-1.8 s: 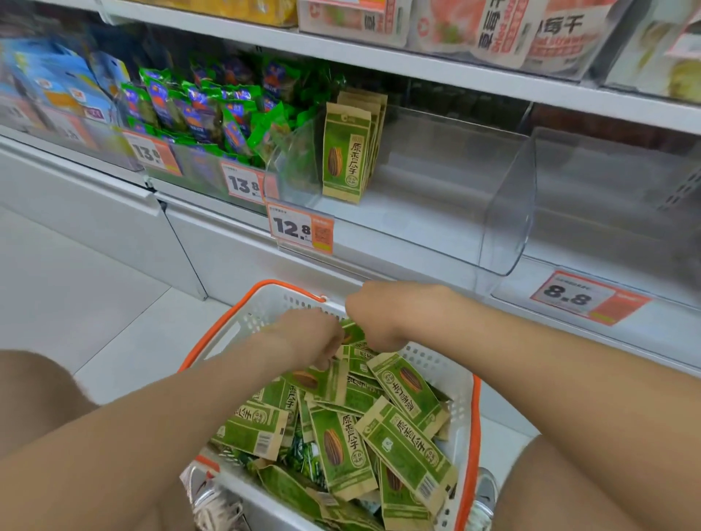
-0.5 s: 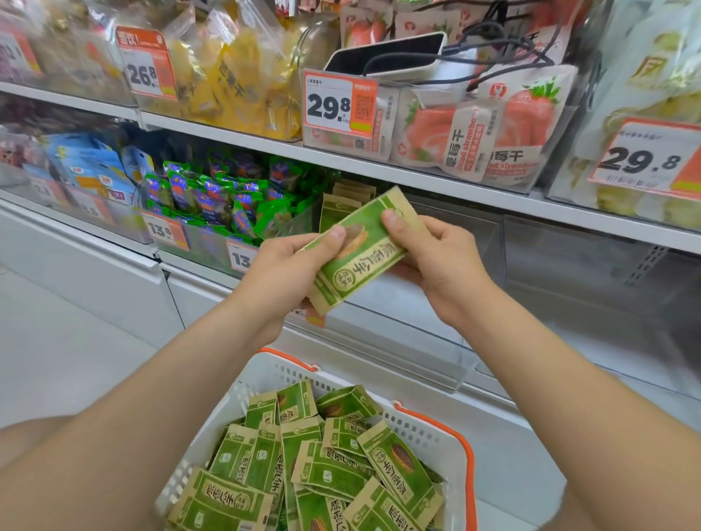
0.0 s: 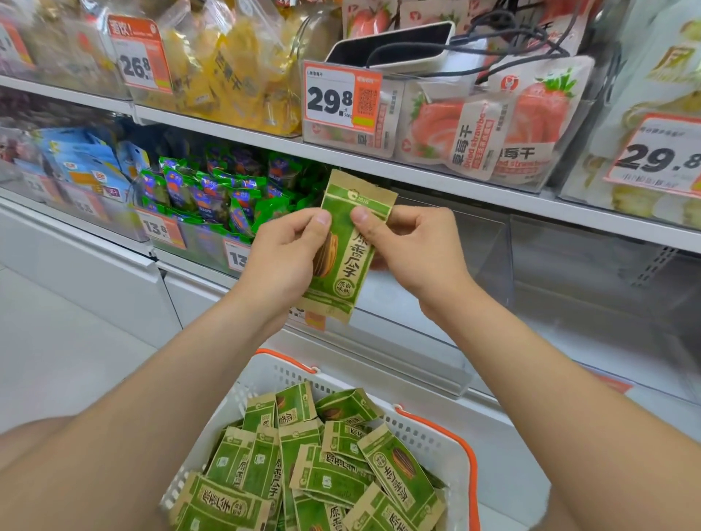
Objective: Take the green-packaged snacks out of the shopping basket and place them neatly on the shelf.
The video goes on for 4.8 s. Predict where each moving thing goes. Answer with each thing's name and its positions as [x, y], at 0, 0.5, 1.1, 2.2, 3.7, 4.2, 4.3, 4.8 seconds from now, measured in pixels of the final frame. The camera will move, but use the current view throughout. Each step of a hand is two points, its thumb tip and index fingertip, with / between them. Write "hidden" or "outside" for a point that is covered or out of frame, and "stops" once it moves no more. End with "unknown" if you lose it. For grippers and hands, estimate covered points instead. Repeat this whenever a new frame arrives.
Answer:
green sunflower seed packet: [346, 246] [342, 253] [332, 235] [337, 230] [337, 230] hidden hidden hidden
green sunflower seed packet: [332, 476] [332, 476] [332, 476] [348, 481] [341, 307] [338, 241] [334, 242] [328, 243]
left hand: [322, 215]/[342, 232] [297, 278]/[317, 286] [320, 276]/[322, 283] [323, 506]/[351, 444] [325, 236]/[322, 263] [276, 273]/[310, 271] [275, 278]/[309, 277] [302, 277]/[311, 275]
right hand: [355, 209]/[357, 227] [357, 241]/[362, 250] [343, 230]/[370, 231] [391, 433]/[404, 441] [343, 283]/[341, 289] [343, 246]/[354, 234] [339, 245]/[351, 234] [329, 244]/[364, 232]

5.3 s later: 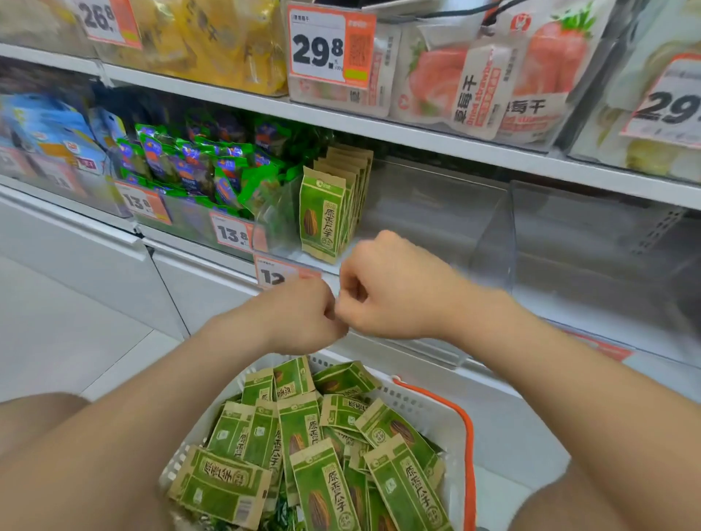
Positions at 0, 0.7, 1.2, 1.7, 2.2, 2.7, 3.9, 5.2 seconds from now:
green sunflower seed packet: [405, 484] outside [438, 468] [399, 334] [378, 230] [322, 221] [315, 219] [311, 246]
green sunflower seed packet: [325, 489] [325, 489] [325, 489] [325, 489] [325, 489] [325, 489] [325, 489] [315, 529]
left hand: [339, 329]/[310, 336] [382, 490]/[441, 470] [422, 478]/[406, 466] [362, 270]/[362, 301] [334, 205]/[339, 241] [281, 261]/[302, 257] [302, 270]/[288, 263] [314, 500]/[325, 473]
right hand: [348, 296]/[371, 304] [425, 422]/[428, 424] [440, 427]/[457, 422] [370, 320]/[379, 316] [381, 213]/[386, 206] [334, 227]/[336, 228] [334, 211]/[339, 233] [386, 421]/[392, 433]

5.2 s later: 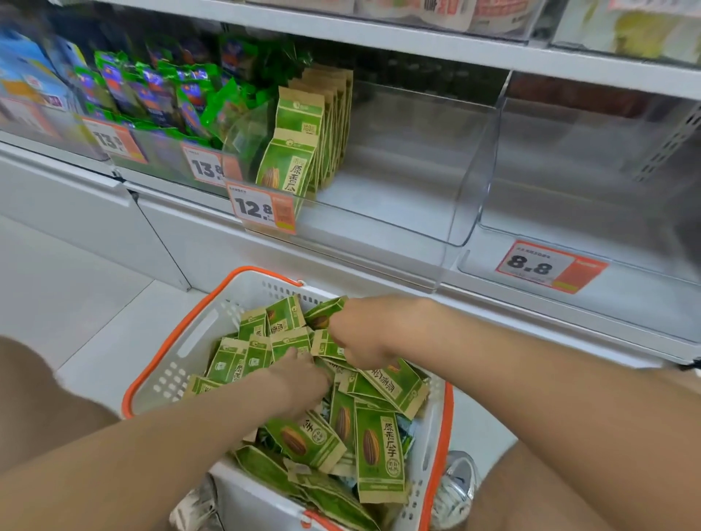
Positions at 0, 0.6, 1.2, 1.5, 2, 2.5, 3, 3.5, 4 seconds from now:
green sunflower seed packet: [305, 437] [323, 331] [295, 168] [301, 94] [282, 158] [280, 153] [282, 171] stops
green sunflower seed packet: [396, 383] [396, 383] [396, 383] [396, 383] [396, 383] [396, 383] [396, 383] [392, 378] [386, 393]
left hand: [302, 412]/[313, 391] [296, 311]/[303, 293] [266, 162]/[269, 166] [244, 140]/[246, 126] [234, 182]/[244, 172] [245, 182]/[231, 163] [300, 332]/[285, 334] [342, 371]/[386, 340] [363, 409]/[378, 364]
right hand: [361, 337]/[366, 347] [292, 318]/[343, 303] [300, 136]/[304, 146] [309, 101]/[324, 97] [268, 186]/[290, 175] [273, 167]/[326, 146] [312, 282]/[333, 284] [393, 317]/[402, 323] [397, 328]/[408, 331]

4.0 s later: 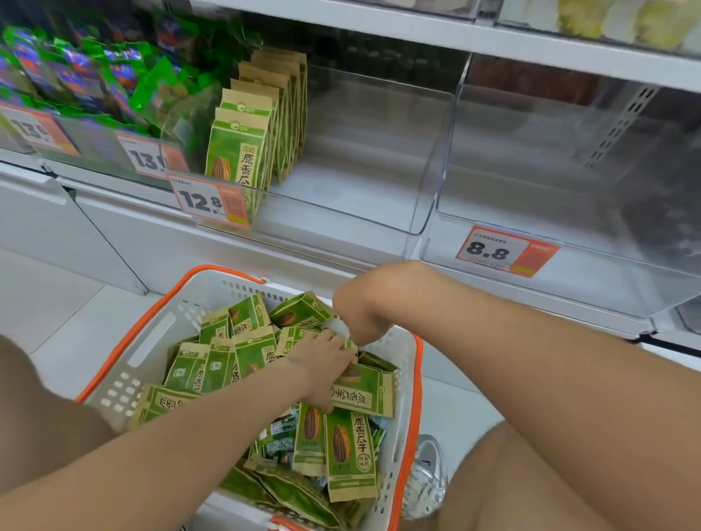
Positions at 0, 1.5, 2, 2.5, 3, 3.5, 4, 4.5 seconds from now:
green sunflower seed packet: [357, 388] [253, 98] [224, 149] [213, 149] [213, 149] [213, 149] [213, 149] hidden
green sunflower seed packet: hidden hidden hidden hidden hidden [300, 379] [262, 181] [215, 170]
left hand: [332, 406]/[346, 359] [175, 150]/[182, 120] [198, 205]/[177, 157] [237, 323]/[212, 317] [253, 470]/[280, 449] [275, 334]/[264, 343] [243, 245]/[238, 234] [180, 134]/[229, 176]
right hand: [359, 322]/[370, 324] [241, 118]/[249, 92] [242, 172]/[257, 196] [253, 292]/[280, 295] [311, 371]/[318, 372] [296, 382]/[310, 337] [238, 144]/[290, 104] [245, 120]/[239, 151]

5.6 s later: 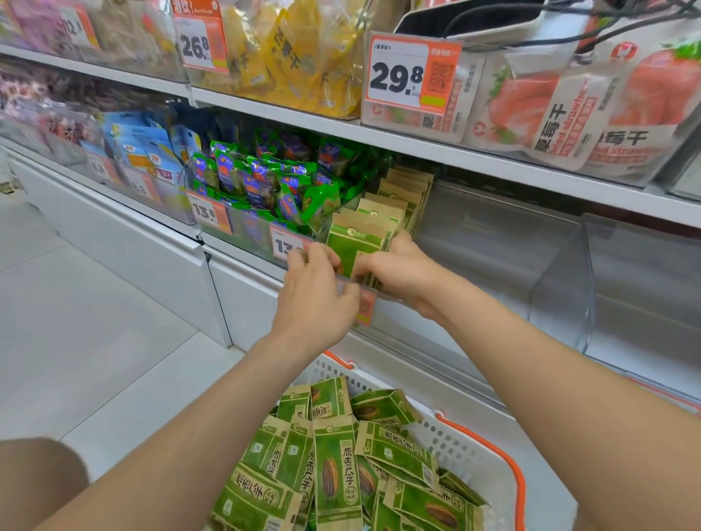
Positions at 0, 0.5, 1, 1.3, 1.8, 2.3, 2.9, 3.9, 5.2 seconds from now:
green sunflower seed packet: [336, 473] [336, 473] [340, 488] [337, 483] [385, 456] [406, 269] [361, 250] [366, 248] [334, 247]
green sunflower seed packet: [396, 454] [396, 454] [396, 454] [396, 454] [396, 454] [396, 454] [396, 454] [396, 454] [411, 462]
left hand: [351, 285]/[337, 262] [362, 315]/[337, 333] [327, 482]/[343, 429] [326, 457]/[339, 421] [365, 390]/[370, 402] [334, 249]/[338, 237] [316, 241]/[342, 202] [378, 265]/[358, 222] [353, 476]/[385, 443]
right hand: [348, 272]/[379, 239] [378, 284]/[383, 298] [402, 449]/[416, 459] [401, 450]/[414, 459] [409, 400]/[421, 404] [421, 232]/[426, 244] [372, 255]/[376, 243] [401, 251]/[392, 238] [430, 430]/[449, 441]

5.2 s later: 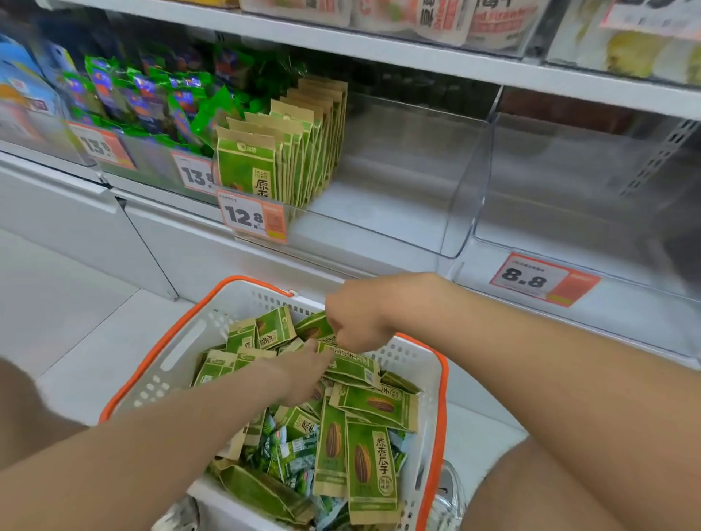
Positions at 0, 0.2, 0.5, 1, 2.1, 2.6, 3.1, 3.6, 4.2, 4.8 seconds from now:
green sunflower seed packet: [349, 366] [352, 364] [361, 357] [312, 254] [366, 136] [365, 136] [359, 134] stops
left hand: [299, 386]/[329, 356] [304, 376]/[330, 352] [336, 337]/[333, 344] [299, 192]/[284, 200] [293, 156]/[289, 117] [303, 163]/[312, 145] [304, 156]/[316, 142] [309, 357]/[298, 350] [291, 357]/[279, 354] [264, 319]/[262, 311]
right hand: [349, 327]/[363, 332] [358, 327]/[373, 333] [361, 314]/[377, 322] [318, 243]/[328, 245] [364, 136]/[377, 147] [376, 145]/[414, 119] [377, 164]/[380, 158] [347, 287]/[358, 297] [348, 327]/[341, 327] [326, 313]/[319, 311]

